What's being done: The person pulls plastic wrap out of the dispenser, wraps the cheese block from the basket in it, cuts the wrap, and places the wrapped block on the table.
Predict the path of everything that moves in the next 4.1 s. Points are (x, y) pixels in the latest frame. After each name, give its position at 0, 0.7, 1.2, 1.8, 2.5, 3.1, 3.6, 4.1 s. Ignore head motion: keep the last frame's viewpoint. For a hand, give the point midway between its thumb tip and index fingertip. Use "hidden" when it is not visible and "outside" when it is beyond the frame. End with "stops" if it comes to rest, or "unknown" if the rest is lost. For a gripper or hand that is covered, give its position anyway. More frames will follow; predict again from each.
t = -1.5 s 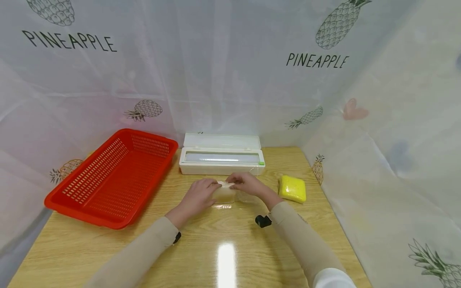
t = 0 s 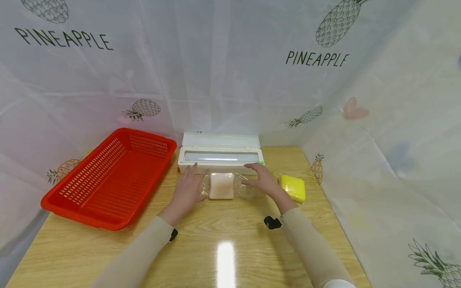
left hand: (208, 186) (190, 195) (188, 197) (191, 191) (187, 190) (186, 186) (191, 187) (190, 190)
right hand: (244, 177) (256, 200) (251, 198) (254, 189) (257, 189) (258, 186) (254, 187) (254, 189)

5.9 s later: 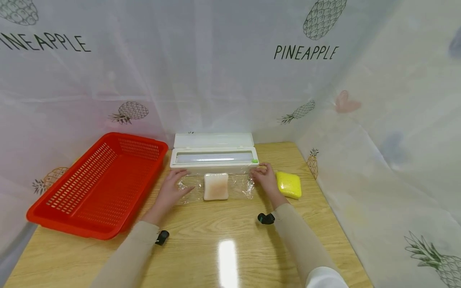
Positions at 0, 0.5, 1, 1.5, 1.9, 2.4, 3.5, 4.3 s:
green cutter slider: (255, 161) (255, 161) (255, 161) (255, 161) (255, 161) (253, 160) (242, 160) (224, 160)
left hand: (191, 181) (222, 172) (243, 166) (255, 163) (257, 161) (254, 163) (240, 163) (223, 164)

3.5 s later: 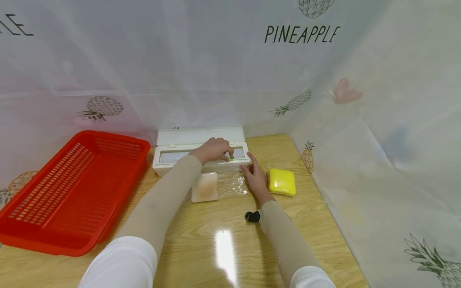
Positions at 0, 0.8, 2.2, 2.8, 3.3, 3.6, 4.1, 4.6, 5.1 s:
clear plastic wrap sheet: (212, 186) (212, 186) (212, 186) (212, 186) (212, 186) (212, 186) (212, 186) (212, 186) (191, 198)
green cutter slider: (232, 158) (213, 159) (175, 161) (162, 162) (157, 164) stops
left hand: (230, 162) (212, 164) (170, 167) (157, 165) (154, 169) (170, 177) (187, 195) (197, 204) (203, 197)
right hand: (246, 159) (245, 160) (246, 160) (246, 160) (245, 160) (246, 160) (253, 165) (245, 181) (228, 204)

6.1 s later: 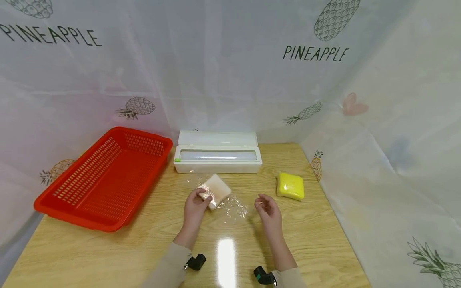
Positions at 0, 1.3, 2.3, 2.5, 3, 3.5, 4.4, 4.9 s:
clear plastic wrap sheet: (218, 196) (216, 202) (215, 205) (216, 205) (215, 206) (215, 206) (214, 196) (214, 192)
left hand: (209, 197) (208, 196) (200, 220) (202, 226) (207, 237) (207, 240) (207, 205) (206, 189)
right hand: (258, 202) (228, 199) (232, 219) (231, 225) (228, 240) (229, 240) (228, 204) (225, 192)

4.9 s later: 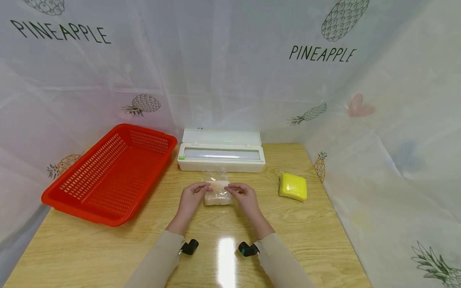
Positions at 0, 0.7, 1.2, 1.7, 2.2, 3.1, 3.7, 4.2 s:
pale beige square block: (218, 193) (218, 193) (218, 194) (217, 195) (218, 197) (223, 200) (209, 195) (206, 196)
clear plastic wrap sheet: (218, 190) (218, 190) (218, 191) (217, 191) (218, 193) (227, 195) (219, 192) (213, 201)
left hand: (209, 187) (209, 190) (214, 196) (212, 197) (211, 200) (214, 206) (205, 197) (201, 193)
right hand: (228, 190) (230, 191) (224, 196) (222, 196) (222, 199) (222, 206) (218, 212) (228, 206)

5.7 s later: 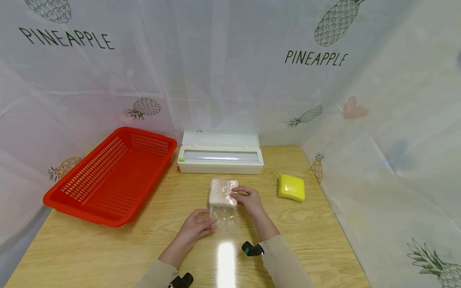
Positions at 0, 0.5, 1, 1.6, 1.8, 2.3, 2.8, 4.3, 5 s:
clear plastic wrap sheet: (223, 205) (223, 206) (223, 207) (224, 207) (224, 207) (224, 207) (225, 199) (226, 184) (225, 185)
left hand: (211, 220) (211, 229) (214, 229) (213, 230) (214, 231) (214, 232) (214, 215) (220, 187) (223, 188)
right hand: (232, 194) (233, 192) (233, 192) (236, 221) (236, 229) (236, 232) (242, 212) (237, 188) (231, 187)

